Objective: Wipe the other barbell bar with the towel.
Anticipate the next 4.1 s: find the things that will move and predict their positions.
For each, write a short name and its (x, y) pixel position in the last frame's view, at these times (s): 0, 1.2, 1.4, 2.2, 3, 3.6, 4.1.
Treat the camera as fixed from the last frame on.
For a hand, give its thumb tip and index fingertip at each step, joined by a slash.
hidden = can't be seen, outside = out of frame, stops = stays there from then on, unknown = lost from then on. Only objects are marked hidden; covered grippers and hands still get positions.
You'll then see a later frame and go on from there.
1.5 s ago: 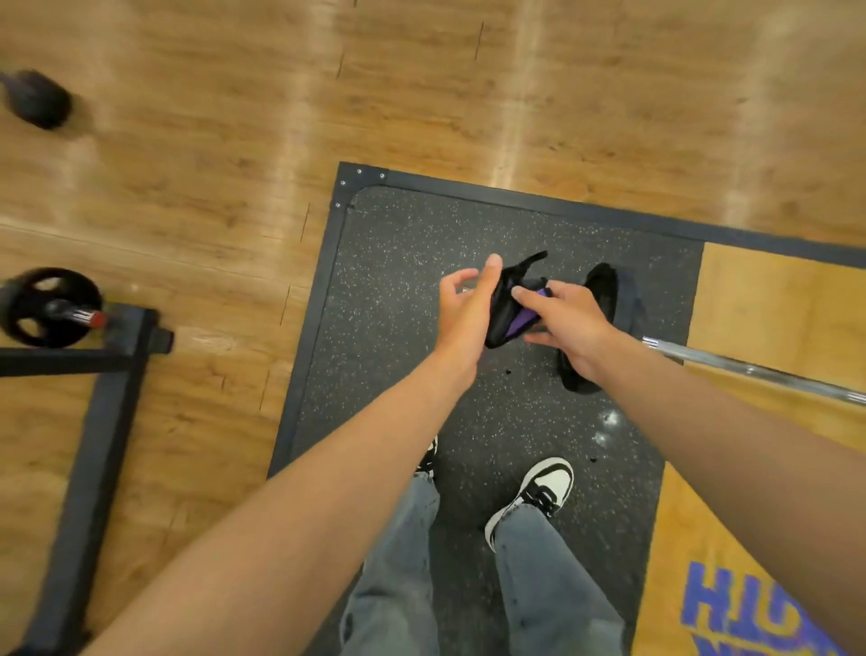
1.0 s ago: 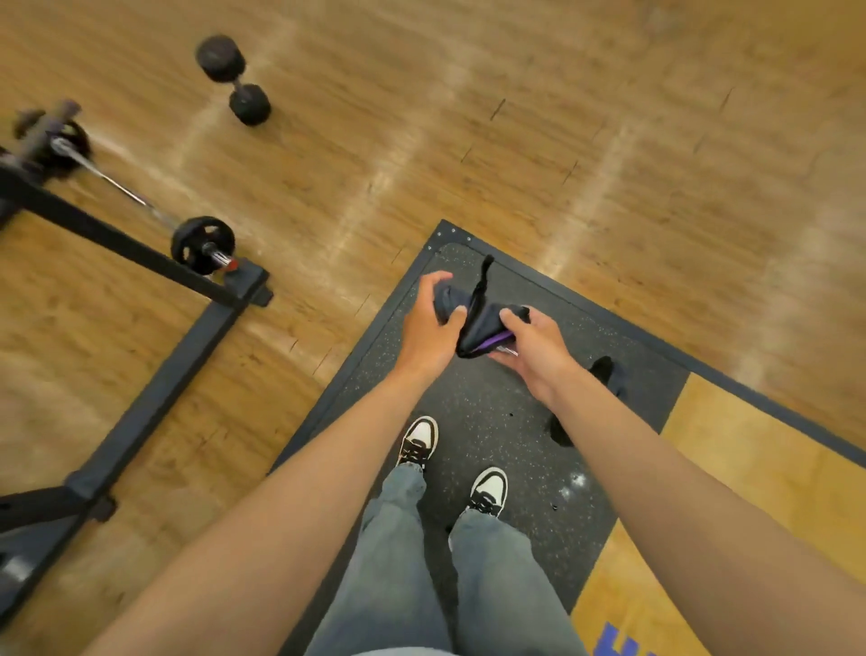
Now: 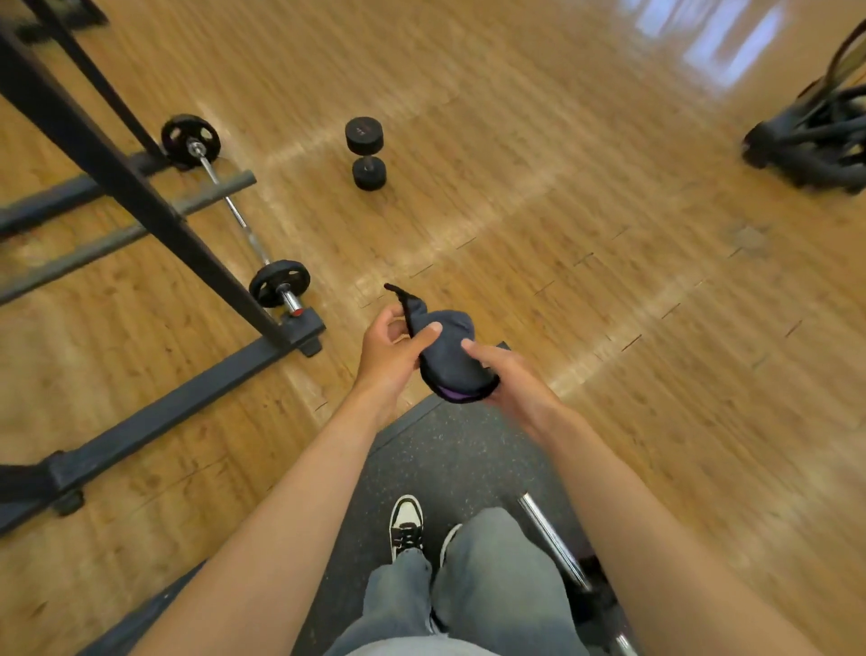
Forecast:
dark gray towel: (452, 354) (357, 34) (332, 2) outside outside outside (168, 54)
left hand: (438, 327)/(422, 313) (331, 10)/outside outside outside outside outside/(140, 1) (150, 70)/(168, 73)
right hand: (454, 349)/(449, 354) (365, 8)/(360, 23) outside outside outside outside (154, 45)/(157, 54)

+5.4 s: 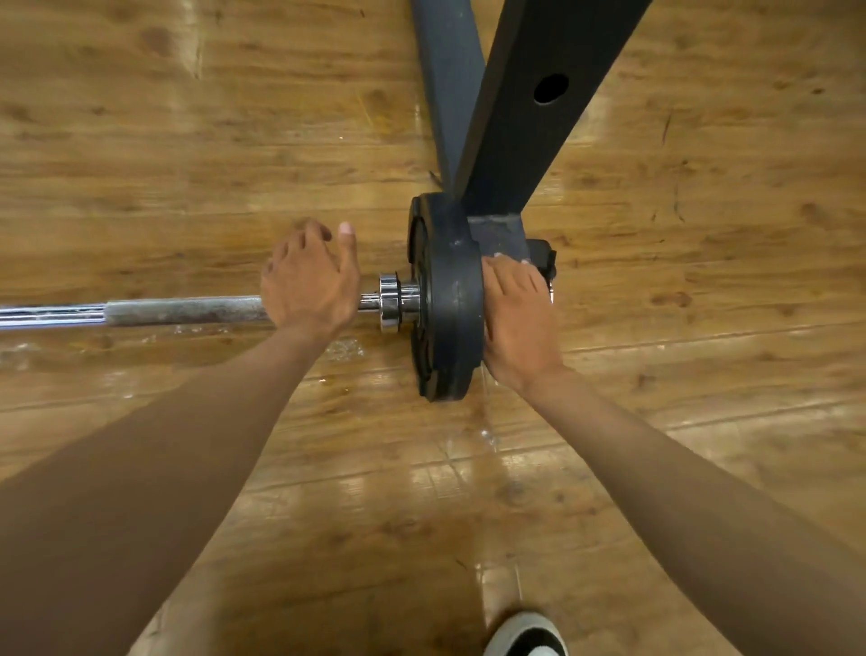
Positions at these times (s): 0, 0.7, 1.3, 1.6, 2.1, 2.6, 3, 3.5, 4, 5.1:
dark gray towel: (521, 291) (535, 279) (534, 280) (521, 283) (509, 319) (506, 320) (526, 337) (531, 321) (515, 345) (514, 366)
left hand: (343, 224)/(326, 240) (348, 231)/(319, 229) (353, 232)/(320, 235) (358, 229)/(324, 236) (357, 233)/(328, 251) (358, 255)/(333, 278) (360, 284)/(336, 302) (365, 258)/(336, 274) (372, 284)/(342, 299) (370, 264)/(331, 274)
right hand: (472, 298)/(475, 296) (463, 313)/(484, 249) (480, 281)/(505, 237) (497, 256)/(510, 218) (479, 271)/(474, 266) (483, 280)/(486, 309) (490, 382)/(492, 341) (508, 393)/(483, 337) (500, 412)/(490, 375) (490, 386)/(488, 392)

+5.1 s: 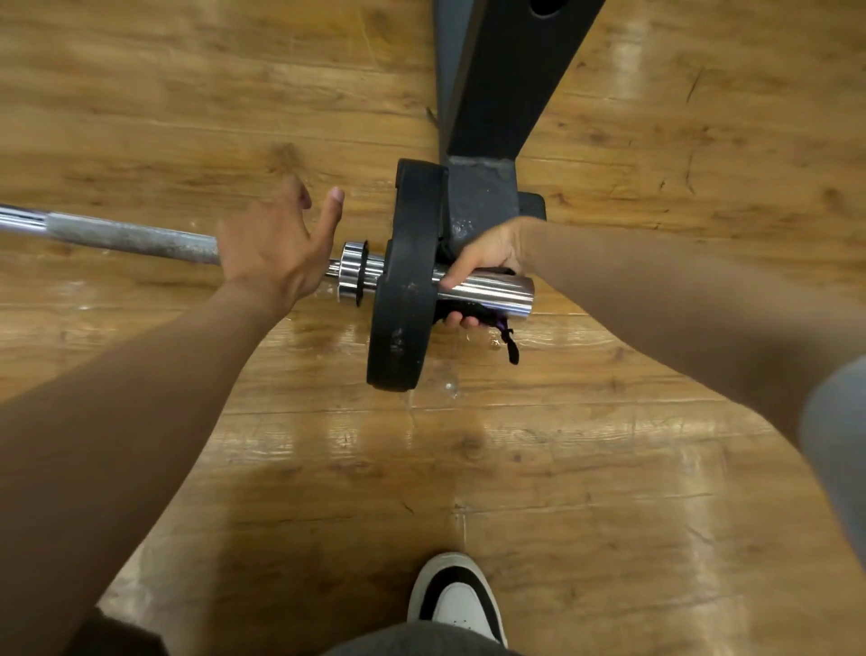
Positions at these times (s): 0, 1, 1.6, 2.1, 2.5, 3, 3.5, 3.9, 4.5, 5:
dark gray towel: (476, 311) hidden (506, 256) (512, 252) (507, 241) (503, 223) (515, 231) (511, 239) (517, 245) (522, 249)
left hand: (336, 186)/(299, 197) (337, 167)/(307, 192) (342, 150)/(309, 186) (342, 150)/(308, 186) (341, 154)/(307, 187) (341, 154)/(296, 175) (337, 153)/(306, 192) (339, 148)/(307, 189) (338, 161)/(309, 205) (335, 160)/(311, 201)
right hand: (446, 327)/(449, 338) (460, 226)/(448, 263) (517, 208)/(503, 245) (481, 212)/(478, 242) (452, 244)/(455, 251) (448, 206)/(462, 221) (450, 213)/(461, 231) (469, 250)/(467, 249) (440, 226)/(449, 242) (442, 222)/(455, 245)

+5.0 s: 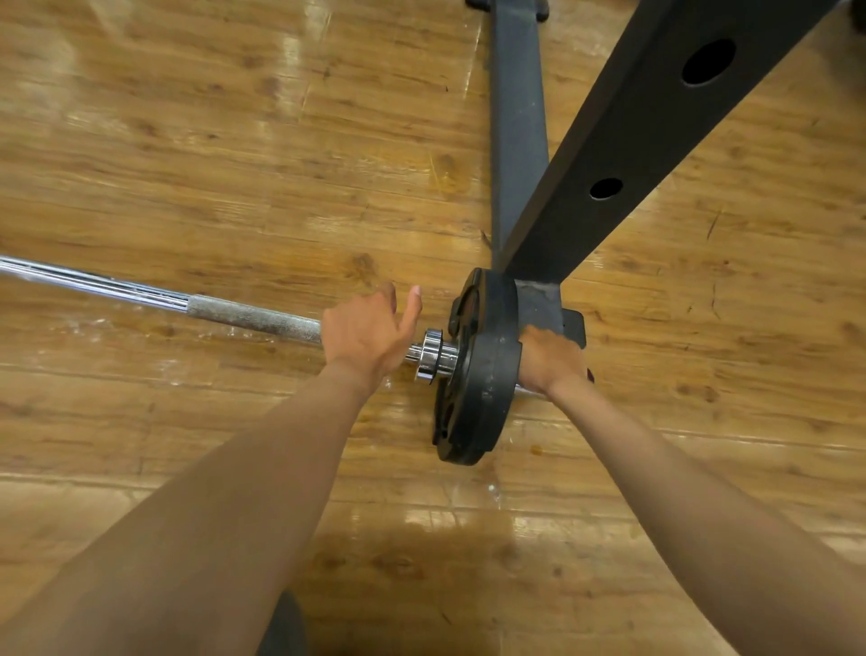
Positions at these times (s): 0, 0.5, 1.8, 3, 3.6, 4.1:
dark gray towel: (568, 371) (552, 370) (583, 326) (412, 351) (389, 337) (369, 336)
left hand: (416, 288)/(387, 314) (419, 283)/(386, 313) (410, 230)/(401, 254) (405, 341)/(402, 339) (400, 314)/(384, 337) (371, 369)/(371, 332)
right hand: (497, 339)/(506, 359) (520, 329)/(527, 354) (623, 280)/(570, 286) (463, 213)/(474, 232) (449, 219)/(465, 224) (430, 216)/(463, 232)

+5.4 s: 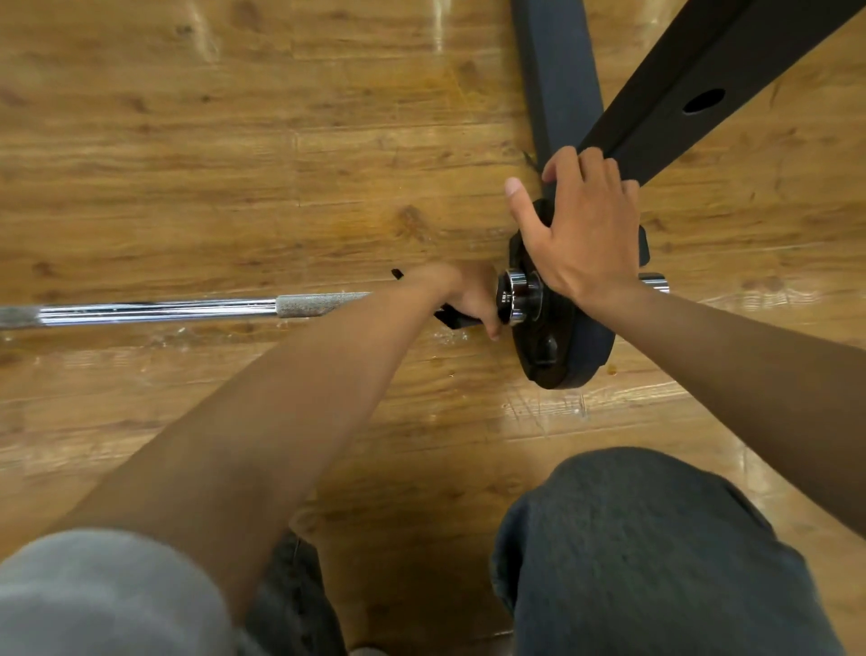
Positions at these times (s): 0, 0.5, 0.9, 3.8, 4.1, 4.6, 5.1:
dark gray towel: (453, 308) (463, 305) (440, 296) (480, 315) (426, 299) (378, 305) (341, 305)
left hand: (496, 334)/(486, 314) (485, 338)/(478, 320) (485, 318)/(460, 286) (539, 332)/(518, 272) (446, 317)/(447, 286) (443, 316)/(397, 305) (389, 271)/(368, 300)
right hand: (517, 176)/(554, 182) (517, 178)/(554, 184) (519, 177)/(555, 187) (519, 183)/(554, 189) (519, 179)/(554, 185) (477, 217)/(515, 203) (427, 227)/(444, 243)

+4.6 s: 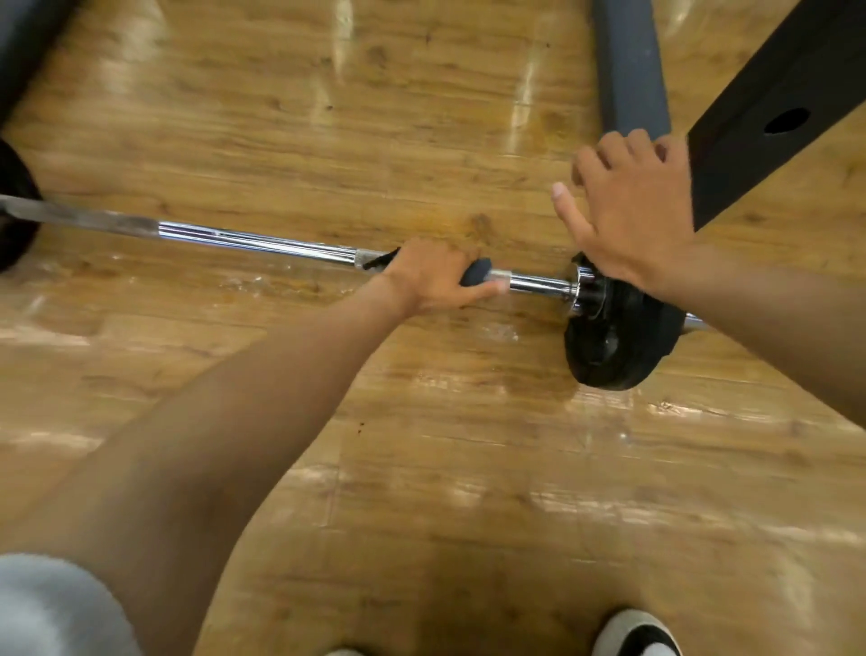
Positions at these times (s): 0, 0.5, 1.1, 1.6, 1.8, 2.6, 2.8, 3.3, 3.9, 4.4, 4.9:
dark gray towel: (444, 269) (408, 268) (435, 276) (419, 270) (388, 270) (413, 281) (431, 286) (381, 272) (439, 282) (389, 262) (396, 268)
left hand: (504, 288)/(459, 277) (460, 241)/(433, 269) (455, 264)/(439, 291) (459, 266)/(438, 269) (425, 237)/(406, 251) (437, 261)/(423, 291) (455, 266)/(442, 285) (414, 235)/(392, 264) (454, 255)/(446, 283) (425, 230)/(406, 260) (422, 230)/(406, 251)
right hand: (560, 179)/(594, 182) (504, 204)/(512, 235) (512, 203)/(517, 223) (506, 229)/(513, 239) (500, 231)/(508, 239) (489, 224)/(491, 225) (488, 227)/(491, 230) (493, 220)/(493, 225) (503, 207)/(508, 221) (489, 208)/(496, 241) (461, 215)/(473, 266)

